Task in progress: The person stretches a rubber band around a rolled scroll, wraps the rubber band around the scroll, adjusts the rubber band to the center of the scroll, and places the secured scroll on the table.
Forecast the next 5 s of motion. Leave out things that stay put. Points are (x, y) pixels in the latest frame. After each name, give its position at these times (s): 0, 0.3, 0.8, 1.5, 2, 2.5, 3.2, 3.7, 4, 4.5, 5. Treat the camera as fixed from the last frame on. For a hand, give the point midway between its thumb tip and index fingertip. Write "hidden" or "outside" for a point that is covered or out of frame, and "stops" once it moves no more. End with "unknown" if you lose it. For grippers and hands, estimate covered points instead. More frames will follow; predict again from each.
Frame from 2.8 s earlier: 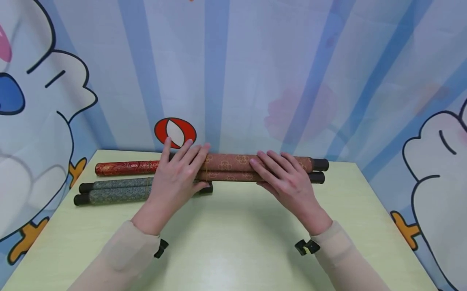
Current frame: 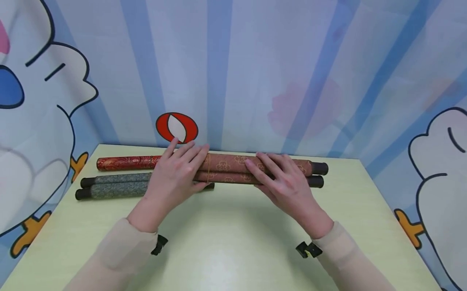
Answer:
reddish-brown patterned scroll with black ends: (244, 170) (243, 168) (238, 165) (235, 167) (237, 170) (234, 169) (232, 171) stops
left hand: (209, 164) (212, 164) (208, 162) (212, 164) (212, 165) (210, 166) (215, 168) (218, 168) (216, 169) (217, 168) (223, 168)
right hand: (249, 171) (248, 171) (244, 168) (241, 170) (243, 172) (242, 172) stops

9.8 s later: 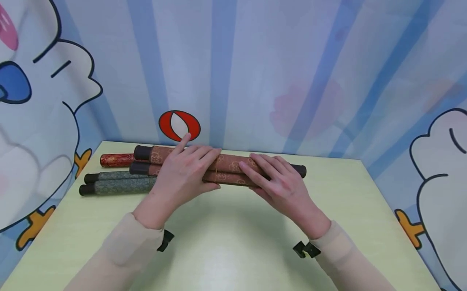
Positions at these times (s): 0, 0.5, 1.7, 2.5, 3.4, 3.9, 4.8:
reddish-brown patterned scroll with black ends: (218, 168) (220, 170) (217, 171) (216, 172) (212, 181) (199, 181) (165, 201)
thin yellow rubber band: (217, 171) (218, 173) (218, 172) (220, 175) (216, 181) (203, 181) (168, 201)
left hand: (219, 168) (219, 170) (219, 170) (225, 171) (214, 178) (200, 192) (186, 232)
right hand: (244, 174) (244, 174) (241, 174) (240, 175) (236, 183) (224, 183) (191, 198)

